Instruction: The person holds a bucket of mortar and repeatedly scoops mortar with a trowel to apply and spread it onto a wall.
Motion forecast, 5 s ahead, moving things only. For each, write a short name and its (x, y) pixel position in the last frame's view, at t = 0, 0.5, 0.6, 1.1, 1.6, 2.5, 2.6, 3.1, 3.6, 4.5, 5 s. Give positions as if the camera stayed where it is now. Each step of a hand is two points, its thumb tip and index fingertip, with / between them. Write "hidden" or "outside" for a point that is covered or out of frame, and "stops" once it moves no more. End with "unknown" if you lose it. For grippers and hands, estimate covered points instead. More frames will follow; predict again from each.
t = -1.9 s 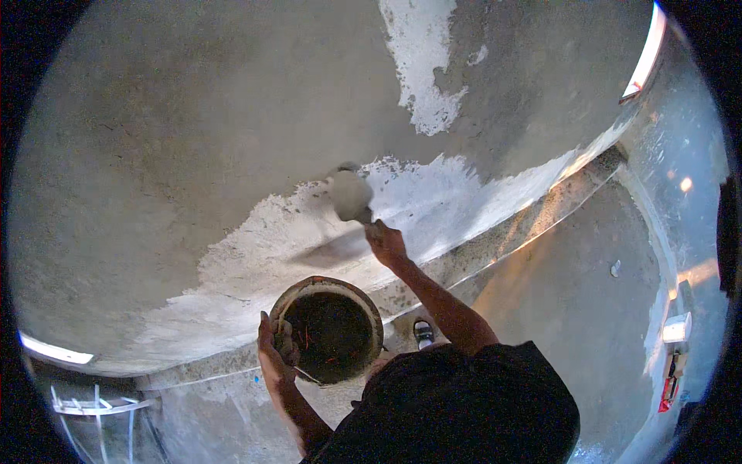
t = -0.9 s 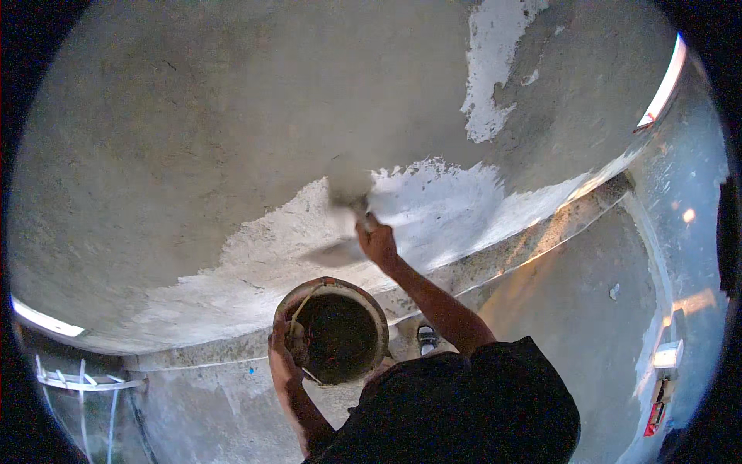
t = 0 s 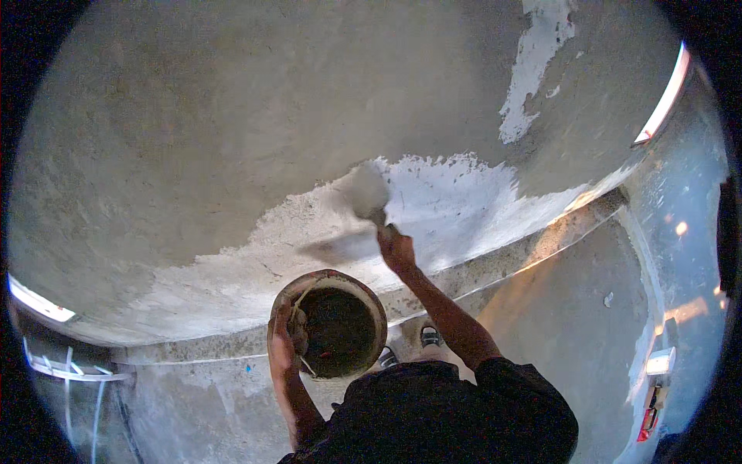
round mortar bucket: (328, 324) (323, 327) (323, 328) (323, 325) (318, 327) (314, 328) (317, 325) (327, 326) (319, 328) (328, 311) (377, 306)
pointed metal trowel: (370, 195) (402, 192) (407, 176) (410, 193) (386, 219) (373, 155) (376, 167) (371, 168) (388, 251) (418, 298) (438, 259)
left hand: (282, 302)/(295, 299) (279, 306)/(291, 300) (280, 306)/(293, 300) (279, 302)/(291, 298) (281, 304)/(296, 302) (277, 305)/(294, 310) (278, 304)/(294, 303) (287, 303)/(302, 303) (294, 302)/(300, 316) (259, 268)/(270, 291) (297, 242)/(310, 263)
right hand: (376, 233)/(385, 233) (403, 224)/(409, 231) (405, 213)/(410, 220) (409, 228)/(413, 233) (390, 249)/(395, 240) (375, 200)/(387, 198) (376, 209)/(388, 207) (379, 210)/(392, 210) (409, 279)/(420, 282) (447, 313)/(458, 309) (451, 305)/(454, 287)

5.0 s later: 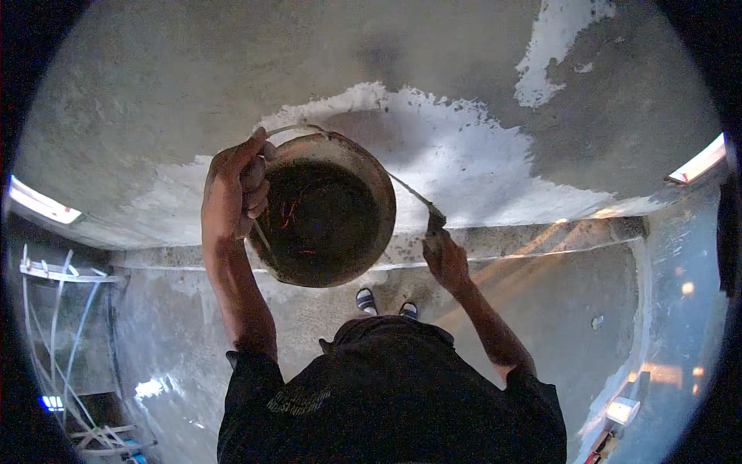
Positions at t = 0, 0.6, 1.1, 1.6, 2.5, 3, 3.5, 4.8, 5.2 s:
round mortar bucket: (320, 210) (357, 198) (377, 204) (379, 182) (367, 171) (368, 167) (400, 165) (462, 182) (447, 184)
pointed metal trowel: (422, 202) (460, 228) (487, 163) (396, 198) (367, 205) (397, 204) (504, 167) (505, 120) (505, 126)
left hand: (257, 131)/(267, 154) (286, 72)/(301, 103) (320, 84)/(331, 115) (376, 87)/(376, 122) (386, 88)/(376, 124) (350, 86)/(357, 128) (393, 114)/(392, 124) (412, 116)/(409, 118) (397, 126)/(392, 131)
right hand: (424, 253)/(432, 235) (459, 262)/(466, 253) (521, 223)/(529, 195) (417, 197)/(420, 190) (385, 212)/(400, 207) (454, 229)/(454, 233) (496, 228)/(486, 217) (492, 152)/(491, 160) (495, 157)/(485, 168)

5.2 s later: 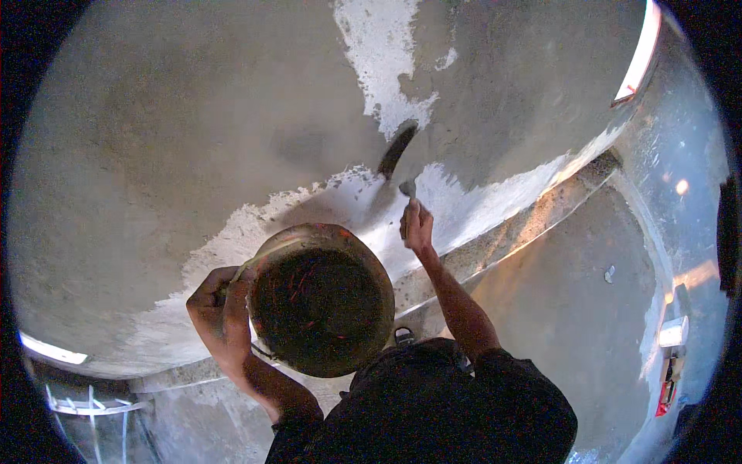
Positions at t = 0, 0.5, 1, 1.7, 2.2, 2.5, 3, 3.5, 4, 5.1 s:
round mortar bucket: (318, 300) (301, 302) (297, 298) (282, 309) (280, 317) (289, 321) (316, 308) (320, 304) (317, 306) (305, 315)
pointed metal trowel: (408, 162) (406, 161) (369, 182) (414, 163) (390, 190) (421, 153) (419, 152) (405, 178) (367, 232) (331, 284)
left hand: (242, 275)/(247, 275) (229, 278)/(234, 278) (223, 276)/(230, 276) (219, 280)/(224, 283) (217, 298)/(222, 293) (225, 303)/(230, 298) (246, 290)/(250, 290) (252, 286)/(257, 283) (253, 285)/(256, 285) (264, 284)/(270, 278)
right hand: (411, 201)/(406, 217) (407, 199)/(404, 212) (383, 215)/(385, 217) (415, 199)/(412, 213) (394, 225)/(395, 237) (424, 189)/(424, 194) (422, 187)/(424, 190) (412, 212)/(415, 209) (388, 260)/(388, 252) (346, 289)/(350, 285)

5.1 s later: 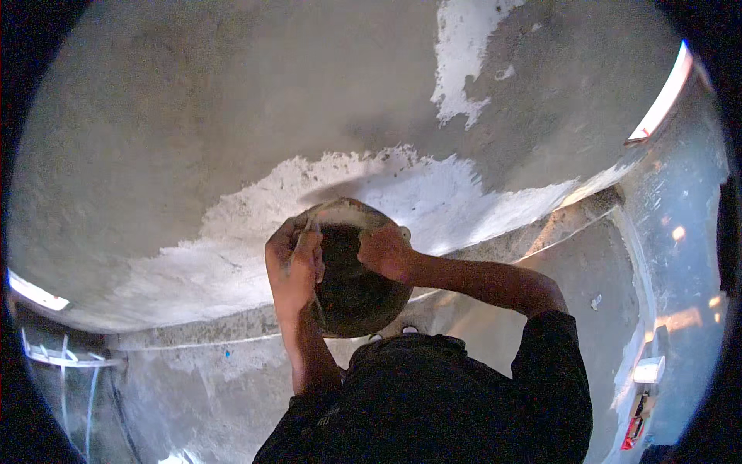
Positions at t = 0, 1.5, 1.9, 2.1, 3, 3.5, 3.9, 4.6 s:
round mortar bucket: (350, 268) (347, 249) (359, 256) (364, 257) (345, 268) (353, 267) stops
pointed metal trowel: (355, 253) (390, 251) (468, 174) (474, 162) (424, 159) (415, 164) (441, 160) (405, 174)
left hand: (314, 231)/(319, 227) (280, 203)/(304, 217) (292, 206)/(310, 222) (294, 210)/(308, 225) (277, 223)/(285, 239) (276, 225)/(296, 237) (280, 229)/(298, 240) (277, 221)/(291, 240)
right hand: (370, 260)/(373, 257) (429, 260)/(431, 268) (463, 222)/(454, 219) (473, 205)/(456, 205) (421, 198)/(427, 198) (409, 202)/(417, 200) (425, 194)/(432, 194) (410, 210)/(422, 203)

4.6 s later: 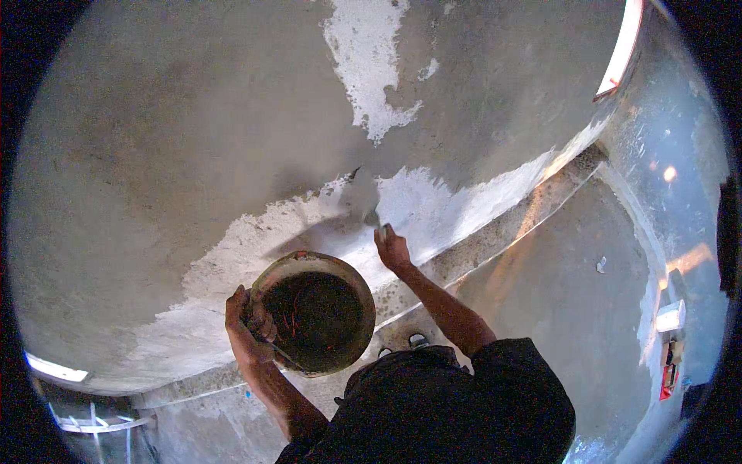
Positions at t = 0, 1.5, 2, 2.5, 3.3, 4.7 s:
round mortar bucket: (312, 313) (307, 318) (309, 318) (314, 319) (311, 313) (276, 344)
pointed metal trowel: (365, 196) (399, 158) (396, 159) (368, 177) (385, 222) (320, 320)
left hand: (233, 287)/(249, 301) (233, 297)/(246, 308) (233, 299)/(248, 303) (240, 299)/(254, 313) (248, 291)/(260, 299) (245, 302)/(261, 303)
right hand: (378, 230)/(388, 221) (392, 197)/(392, 200) (391, 199)/(388, 200) (374, 220)/(383, 211) (393, 265)/(406, 258) (337, 331)/(333, 320)

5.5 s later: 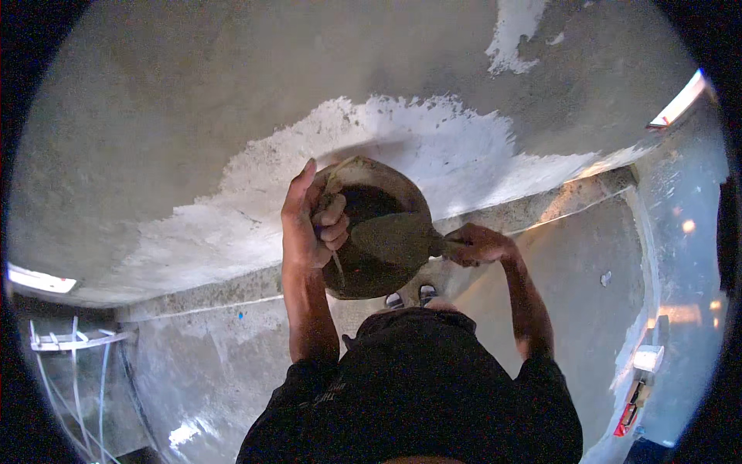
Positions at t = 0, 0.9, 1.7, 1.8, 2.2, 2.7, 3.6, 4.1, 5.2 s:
round mortar bucket: (364, 227) (386, 218) (391, 206) (391, 209) (400, 205) (397, 206) (400, 205) (395, 206) (407, 207)
pointed metal trowel: (400, 240) (500, 102) (498, 86) (470, 95) (506, 95) (493, 95) (451, 104) (508, 83) (449, 139)
left hand: (305, 164)/(339, 187) (300, 157)/(336, 175) (302, 151)/(341, 165) (308, 148)/(345, 165) (316, 147)/(347, 170) (314, 150)/(352, 162) (318, 149)/(355, 161) (314, 158)/(350, 169) (336, 156)/(364, 171)
right hand: (446, 253)/(448, 257) (494, 139)/(490, 140) (487, 126)/(480, 128) (467, 132)/(462, 135) (496, 130)/(485, 135) (486, 134)/(478, 143) (444, 143)/(456, 136) (494, 118)/(489, 125) (462, 189)/(473, 178)

